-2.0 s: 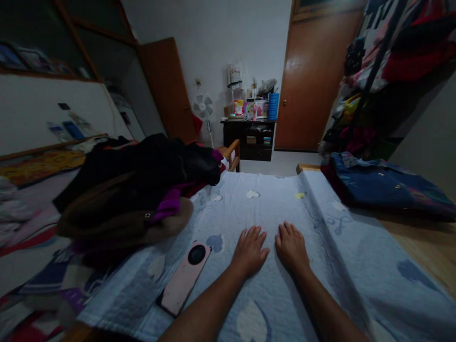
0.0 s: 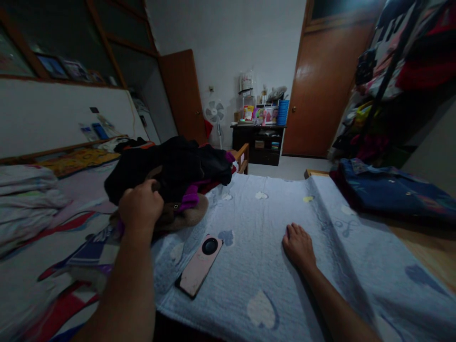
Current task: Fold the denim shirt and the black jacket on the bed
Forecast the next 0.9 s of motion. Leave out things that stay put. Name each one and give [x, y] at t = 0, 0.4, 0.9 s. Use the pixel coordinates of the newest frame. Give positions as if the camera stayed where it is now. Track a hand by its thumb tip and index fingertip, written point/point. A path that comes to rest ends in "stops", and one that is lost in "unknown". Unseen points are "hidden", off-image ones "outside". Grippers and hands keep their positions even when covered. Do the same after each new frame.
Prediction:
black jacket with brown collar: [167, 171] [177, 171] [187, 180]
left hand: [155, 193]/[154, 183] [203, 200]/[207, 192] [238, 218]/[247, 211]

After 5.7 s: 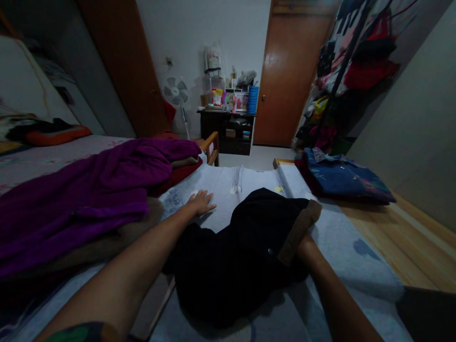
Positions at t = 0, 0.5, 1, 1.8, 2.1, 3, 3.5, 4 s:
black jacket with brown collar: hidden [241, 254] [243, 250] [246, 244] [248, 254] [255, 205] [256, 228] [250, 224]
left hand: [218, 205]/[213, 196] [209, 202]/[204, 190] [240, 198]/[242, 189] [244, 187]/[245, 182] [249, 241]/[254, 200] [218, 196]/[213, 171] [210, 236]/[210, 218] [202, 253]/[205, 221]

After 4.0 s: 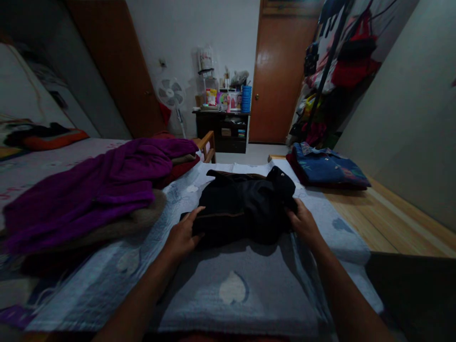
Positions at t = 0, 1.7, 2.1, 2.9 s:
black jacket with brown collar: [242, 207] [229, 234] [228, 234] [245, 201]
left hand: [201, 232]/[204, 206] [210, 191]/[208, 188] [213, 195]/[215, 194] [207, 161]/[204, 154]
right hand: [287, 208]/[284, 201] [269, 188]/[268, 187] unknown

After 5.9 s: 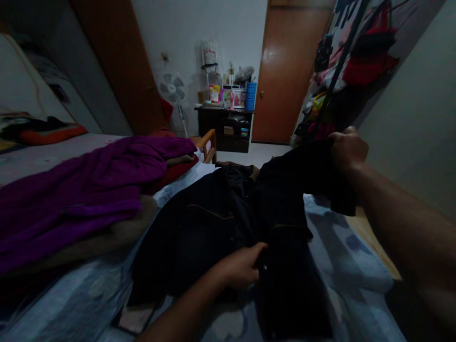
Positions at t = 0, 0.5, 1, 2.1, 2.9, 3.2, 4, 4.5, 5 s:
left hand: [265, 278]/[272, 250] [226, 251]/[228, 226] [224, 231]/[236, 220] [205, 185]/[207, 180] [220, 205]/[219, 193] [223, 223]/[229, 206] [219, 249]/[222, 248] [221, 216]/[220, 203] [210, 259]/[220, 238]
right hand: [332, 139]/[328, 140] [273, 192]/[272, 185] [275, 190]/[274, 187] [251, 185]/[246, 173] [276, 179]/[279, 176] [282, 173]/[283, 169] [257, 241]/[255, 233] [249, 259]/[246, 255] [249, 246]/[248, 243]

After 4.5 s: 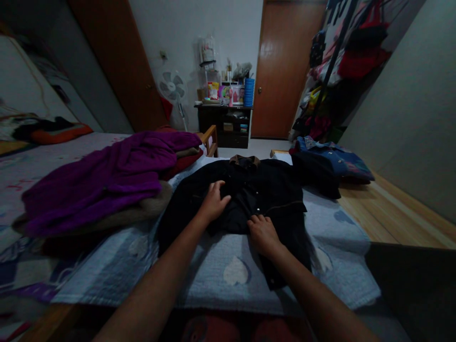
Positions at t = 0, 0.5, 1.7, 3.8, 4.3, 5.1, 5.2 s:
black jacket with brown collar: [242, 199] [240, 199] [243, 203] [240, 197] [247, 206] [247, 209] [246, 211]
left hand: [227, 196]/[226, 185] [220, 230]/[227, 215] [251, 251]/[254, 245] [252, 213]/[255, 218] [250, 245]/[255, 246] [244, 241]/[248, 224] [247, 243]/[250, 225]
right hand: [252, 230]/[249, 228] [251, 219]/[251, 218] [262, 236]/[266, 230] [258, 224]/[277, 203] [341, 218]/[331, 206] [343, 236]/[331, 230] [354, 237]/[342, 230]

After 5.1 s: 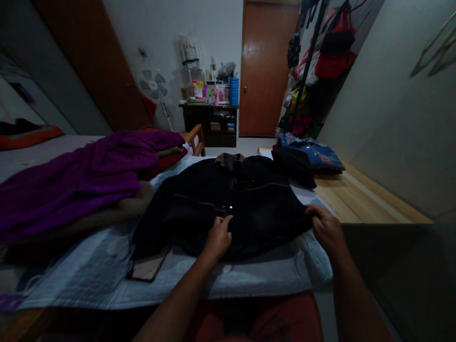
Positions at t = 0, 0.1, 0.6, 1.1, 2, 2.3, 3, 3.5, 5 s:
left hand: [228, 234]/[232, 217] [231, 234]/[234, 218] [232, 247]/[241, 231] [222, 239]/[227, 231] [188, 226]/[190, 208] [167, 227]/[173, 204] [155, 248]/[172, 224] [168, 251]/[176, 246] [193, 213]/[191, 213]
right hand: [314, 219]/[304, 215] [322, 219]/[313, 214] [259, 217]/[250, 208] [229, 217]/[229, 205] [227, 218]/[225, 205] [226, 204]/[219, 206] [230, 212]/[228, 206] [228, 227]/[226, 231] [200, 213]/[202, 207]

